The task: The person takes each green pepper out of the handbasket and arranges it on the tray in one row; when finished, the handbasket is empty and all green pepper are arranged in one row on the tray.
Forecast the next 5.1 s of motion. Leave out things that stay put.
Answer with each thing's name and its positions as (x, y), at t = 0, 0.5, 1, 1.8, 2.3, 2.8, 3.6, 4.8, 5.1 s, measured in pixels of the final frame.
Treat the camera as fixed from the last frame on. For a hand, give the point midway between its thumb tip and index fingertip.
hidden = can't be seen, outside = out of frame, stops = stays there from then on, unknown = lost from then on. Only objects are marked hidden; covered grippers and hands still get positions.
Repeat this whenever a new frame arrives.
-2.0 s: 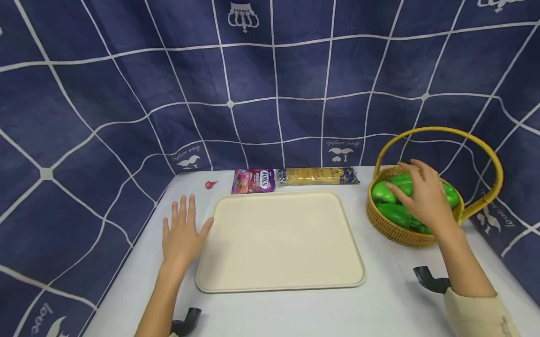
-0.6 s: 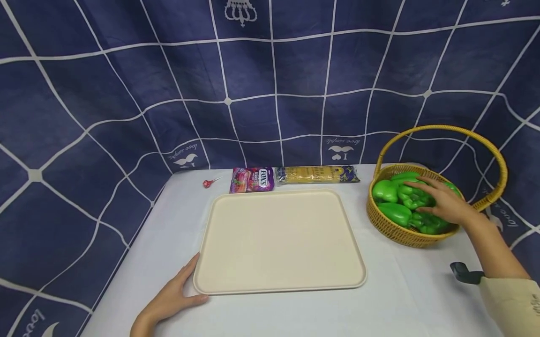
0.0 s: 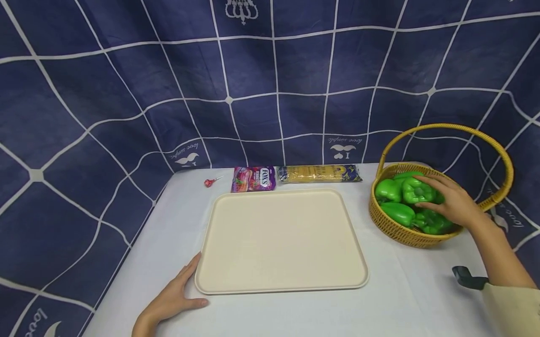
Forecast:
green bell pepper: (419, 192) (389, 194) (308, 185) (266, 209) (247, 214) (217, 218) (210, 219) stops
right hand: (419, 193) (390, 194) (305, 184) (258, 204) (242, 210) (214, 214) (206, 216) (356, 188) (402, 198)

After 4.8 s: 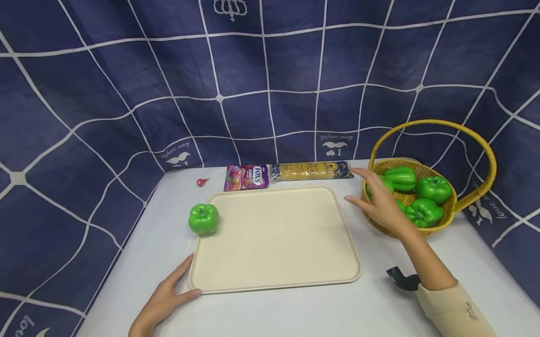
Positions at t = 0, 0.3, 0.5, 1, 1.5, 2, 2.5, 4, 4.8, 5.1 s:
green bell pepper: (398, 208) (398, 208) (398, 208) (388, 206) (388, 206) (392, 203) (393, 192) (300, 193) (265, 198) (251, 201)
right hand: (348, 185) (392, 193) (397, 197) (393, 204) (392, 204) (402, 201) (399, 194) (295, 199) (257, 200) (245, 200)

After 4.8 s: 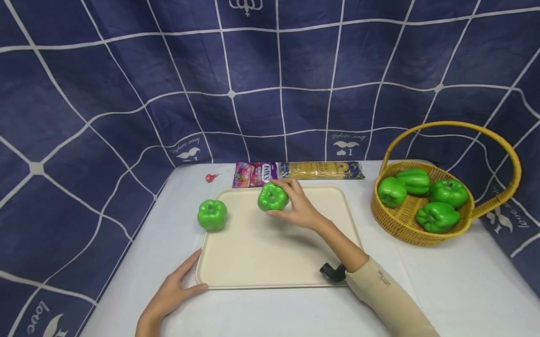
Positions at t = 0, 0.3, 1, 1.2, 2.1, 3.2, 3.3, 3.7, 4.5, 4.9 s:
green bell pepper: (273, 198) (259, 199) (245, 210) (240, 211) stops
right hand: (266, 198) (254, 199) (241, 209) (235, 208) (233, 210) (385, 178) (393, 182) (394, 194) (390, 196) (389, 194)

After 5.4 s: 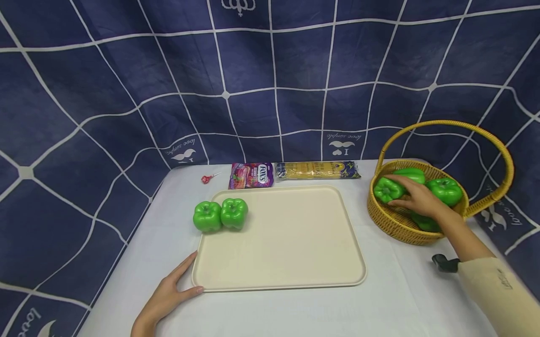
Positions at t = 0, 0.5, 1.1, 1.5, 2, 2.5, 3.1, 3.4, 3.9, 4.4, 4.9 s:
green bell pepper: (389, 189) (394, 185) (356, 183) (309, 187) (274, 207) (267, 213) (262, 213) stops
right hand: (388, 192) (398, 185) (360, 185) (311, 187) (272, 204) (261, 211) (258, 210) (255, 209) (254, 210) (270, 210) (336, 215)

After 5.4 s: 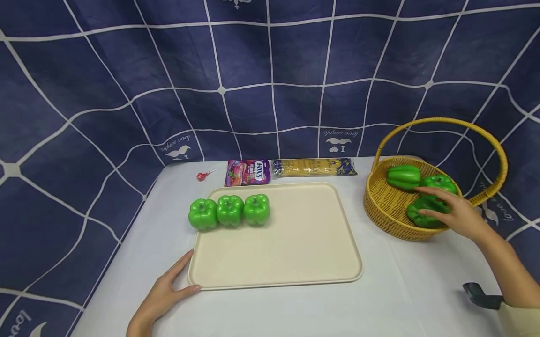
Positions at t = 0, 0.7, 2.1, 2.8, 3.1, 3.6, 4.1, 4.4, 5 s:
green bell pepper: (427, 212) (425, 212) (409, 199) (372, 183) (332, 179) (303, 202) (293, 210) (285, 210) (282, 209)
right hand: (419, 202) (423, 213) (416, 197) (379, 182) (337, 179) (303, 199) (293, 206) (285, 205) (281, 205)

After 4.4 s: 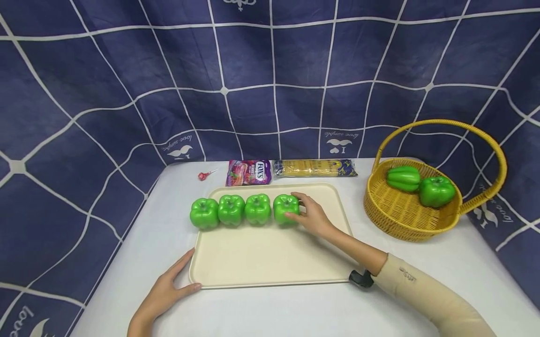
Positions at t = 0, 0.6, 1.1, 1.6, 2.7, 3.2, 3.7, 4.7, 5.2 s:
green bell pepper: (437, 192) (437, 192) (437, 192) (437, 192) (434, 191) (432, 190) (431, 188) (345, 193) (319, 213)
right hand: (286, 205) (282, 205) (284, 205) (329, 190) (438, 176) (437, 183) (435, 184) (342, 194) (315, 213)

